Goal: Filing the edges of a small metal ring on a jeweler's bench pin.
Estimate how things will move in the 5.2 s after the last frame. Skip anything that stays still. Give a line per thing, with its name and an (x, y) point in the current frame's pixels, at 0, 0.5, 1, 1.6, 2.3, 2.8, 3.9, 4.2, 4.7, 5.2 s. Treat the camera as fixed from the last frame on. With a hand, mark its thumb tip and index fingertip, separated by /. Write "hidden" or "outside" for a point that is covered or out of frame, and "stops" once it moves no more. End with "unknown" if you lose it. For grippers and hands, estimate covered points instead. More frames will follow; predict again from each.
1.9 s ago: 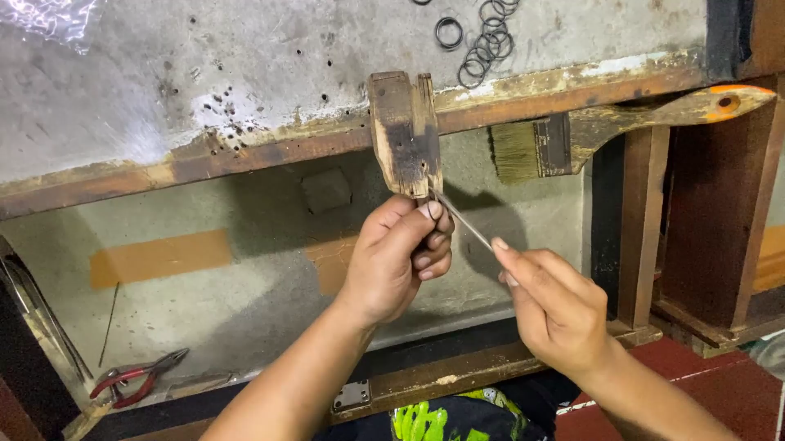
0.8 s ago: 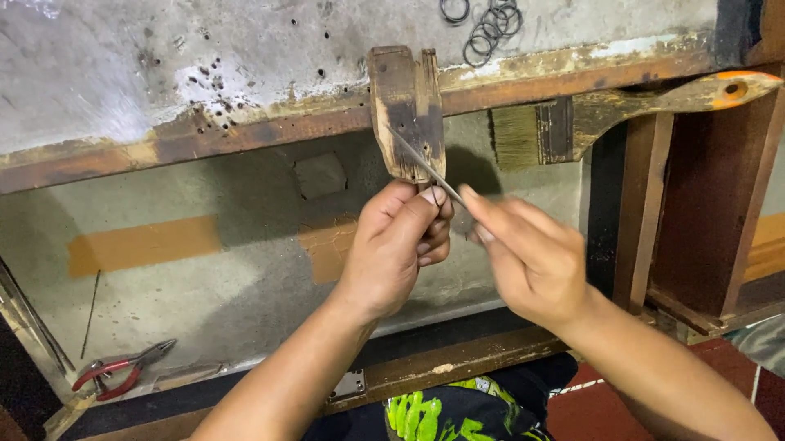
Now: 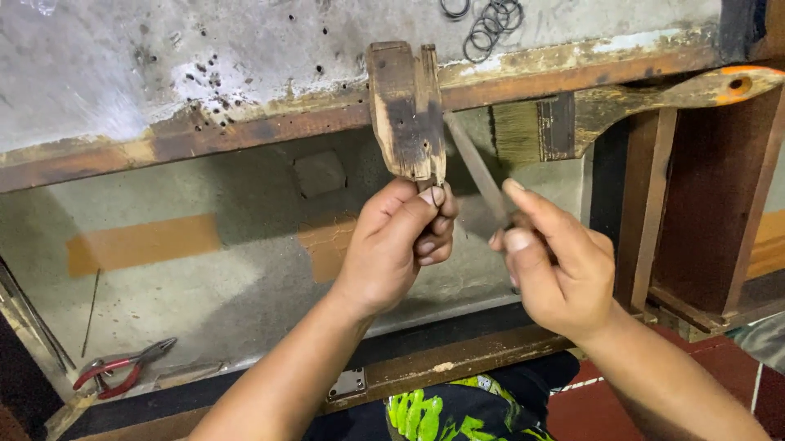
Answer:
flat metal hand file: (485, 181) (484, 226) (475, 215) (438, 184) (550, 240) (488, 221) (456, 178) (443, 150) (465, 129) (490, 219)
left hand: (437, 197)/(448, 215) (436, 197)/(449, 220) (436, 198)/(451, 220) (435, 197)/(446, 218) (433, 196)/(442, 221) (435, 197)/(447, 215) (436, 197)/(454, 210) (432, 198)/(431, 223) (442, 201)/(443, 218) (442, 197)/(456, 215)
right hand: (517, 231)/(507, 191) (512, 251)/(492, 227) (497, 242)/(479, 222) (477, 214)/(453, 190) (564, 272)/(565, 236) (526, 250)/(514, 231) (480, 241)/(485, 197) (455, 212)/(456, 185) (482, 213)/(469, 180) (518, 246)/(520, 224)

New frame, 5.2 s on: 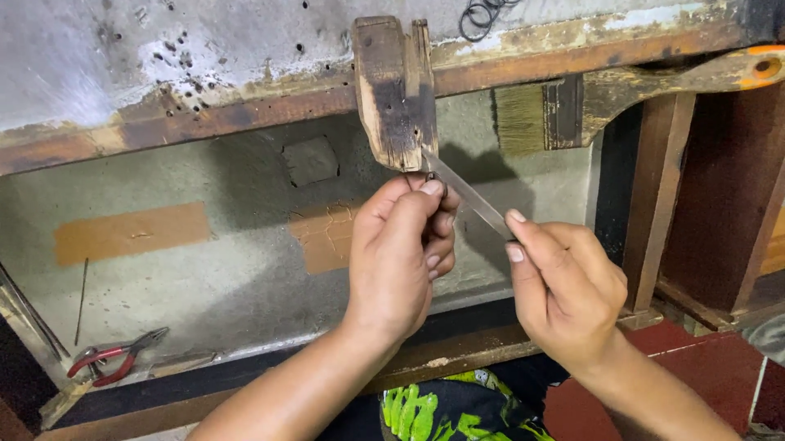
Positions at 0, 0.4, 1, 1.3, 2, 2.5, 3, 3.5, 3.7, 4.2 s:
flat metal hand file: (487, 213) (489, 211) (495, 212) (474, 185) (479, 201) (479, 194) (463, 182) (467, 187) (431, 157) (424, 150)
left hand: (435, 189)/(450, 209) (436, 186)/(455, 208) (437, 186)/(442, 209) (435, 187)/(437, 209) (435, 183)/(443, 212) (435, 184)/(440, 210) (435, 183)/(435, 211) stops
right hand: (516, 241)/(518, 218) (521, 233)/(515, 216) (536, 238)/(524, 225) (522, 214)/(505, 199) (512, 231)/(504, 215) (509, 226)/(505, 209) (502, 222)/(497, 201) (501, 225)/(497, 206) (487, 195)/(472, 179) (480, 190)/(469, 174)

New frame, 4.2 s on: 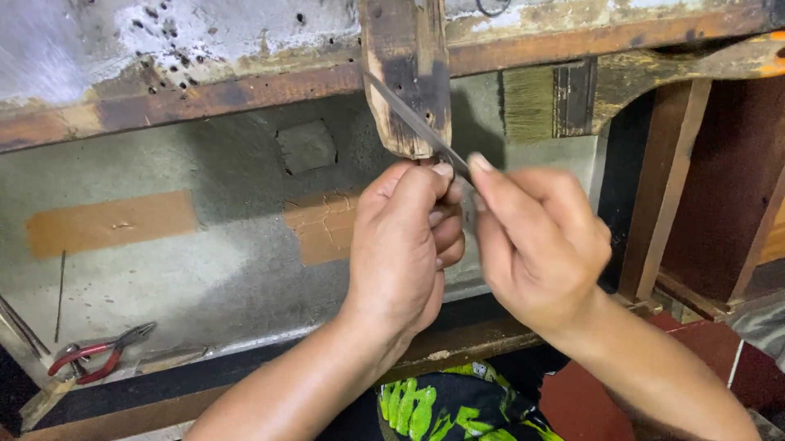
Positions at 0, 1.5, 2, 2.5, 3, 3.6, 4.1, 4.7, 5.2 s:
flat metal hand file: (432, 138) (493, 197) (486, 192) (463, 168) (449, 157) (487, 188) (430, 144) (474, 147) (457, 163)
left hand: (443, 172)/(438, 202) (438, 187)/(438, 200) (435, 185)/(428, 203) (434, 182)/(427, 200) (432, 182)/(425, 203) (441, 176)/(444, 197) (439, 177)/(442, 212) (437, 178)/(453, 198) (438, 177)/(456, 196)
right hand: (490, 181)/(481, 164) (524, 235)/(525, 210) (531, 224)/(519, 207) (513, 208)/(504, 191) (501, 201)/(493, 180) (525, 230)/(523, 208) (497, 189)/(487, 170) (523, 190)/(520, 163) (518, 191)/(504, 175)

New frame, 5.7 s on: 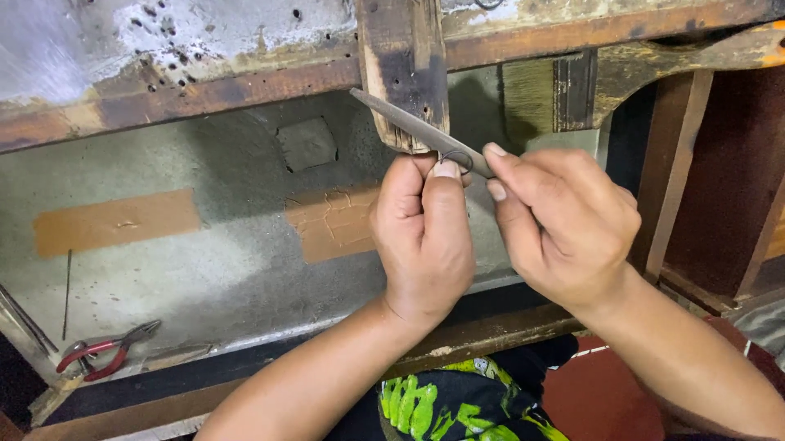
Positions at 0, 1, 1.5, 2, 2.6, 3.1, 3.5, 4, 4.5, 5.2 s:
flat metal hand file: (432, 136) (545, 215) (554, 207) (561, 205) (585, 177) (505, 120) (483, 159) (497, 199) (480, 182) (483, 193)
small dark metal ring: (456, 162) (483, 223) (490, 227) (491, 224) (480, 226) (447, 171) (430, 168) (435, 167) (440, 167) (443, 167)
left hand: (440, 170)/(453, 190) (474, 221)/(483, 196) (481, 222)/(498, 202) (485, 237)/(505, 209) (481, 218)/(509, 228) (454, 172)/(471, 188) (439, 171)/(453, 187) (437, 168)/(451, 187) (440, 162)/(457, 183) (436, 166)/(458, 193)
right hand: (500, 171)/(493, 151) (501, 237)/(504, 219) (501, 233)/(499, 223) (496, 240)/(504, 226) (510, 221)/(522, 211) (525, 190)/(487, 159) (532, 213)/(507, 166) (531, 232)/(507, 198) (515, 217)/(491, 187) (516, 233)/(494, 206)

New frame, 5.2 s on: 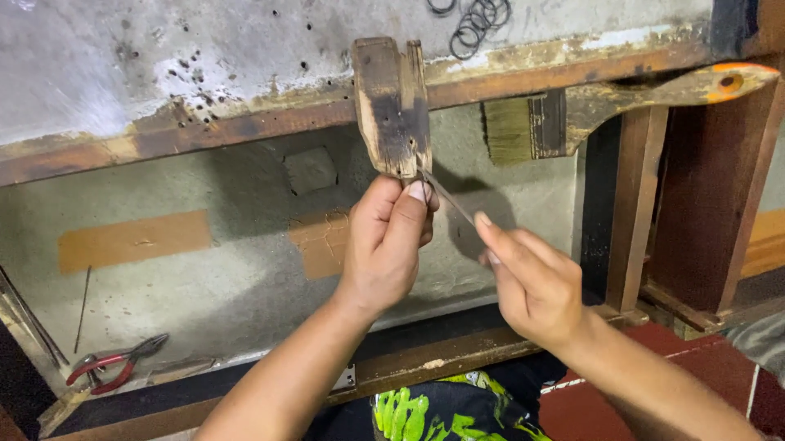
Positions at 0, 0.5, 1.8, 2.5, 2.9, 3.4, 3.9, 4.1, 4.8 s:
flat metal hand file: (464, 213) (449, 198) (568, 218) (541, 207) (535, 200) (538, 195) (531, 213) (527, 257) (514, 162)
small dark metal ring: (426, 190) (423, 188) (502, 259) (499, 253) (508, 251) (506, 252) (492, 252) (475, 249) hidden
left hand: (419, 189)/(439, 213) (417, 189)/(440, 211) (495, 276)/(496, 249) (506, 274)/(505, 248) (506, 271)/(501, 258) (512, 274)/(504, 264) (491, 267)/(491, 259) (483, 263)/(476, 248) (482, 290)/(496, 279)
right hand: (494, 249)/(473, 225) (480, 235)/(458, 208) (509, 245)/(505, 239) (512, 236)/(507, 231) (510, 233)/(501, 228) (511, 235)/(500, 228) (505, 240)/(500, 236) (555, 284)/(552, 286) (501, 203)/(497, 205)

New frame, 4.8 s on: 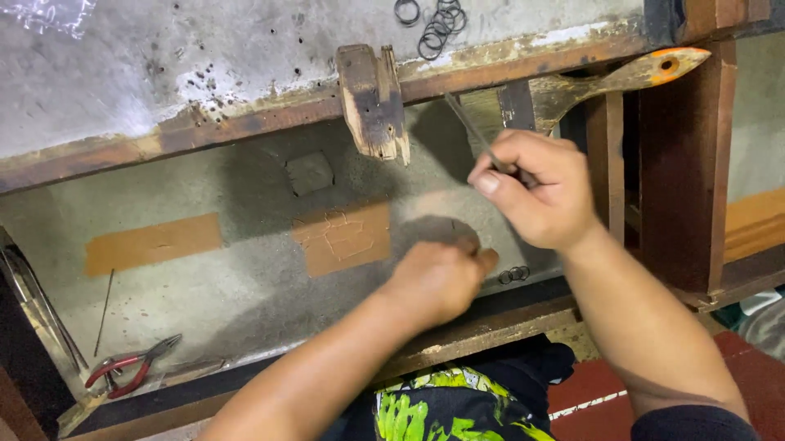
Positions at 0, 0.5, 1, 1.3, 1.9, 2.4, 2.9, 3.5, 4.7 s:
flat metal hand file: (481, 141) (494, 124) (497, 115) (497, 106) (454, 188) (467, 195) (458, 233) (450, 268) (426, 271)
small dark metal ring: hidden hidden hidden hidden (439, 226) (435, 230) (440, 246) (444, 250) (436, 243)
left hand: (473, 274)/(486, 265) (496, 283)/(513, 263) (417, 48)/(419, 62) (407, 43)/(420, 50) (440, 230)/(442, 222) (429, 229)/(431, 229) (433, 236)/(437, 245) (433, 241)/(426, 257) (433, 250)/(430, 257)
right hand: (473, 176)/(472, 181) (483, 161)/(481, 171) (492, 160)/(489, 172) (495, 153)/(490, 159) (447, 219)/(439, 220) (441, 227)/(446, 224) (429, 254)/(447, 251) (443, 264)/(448, 253) (435, 252)/(440, 253)

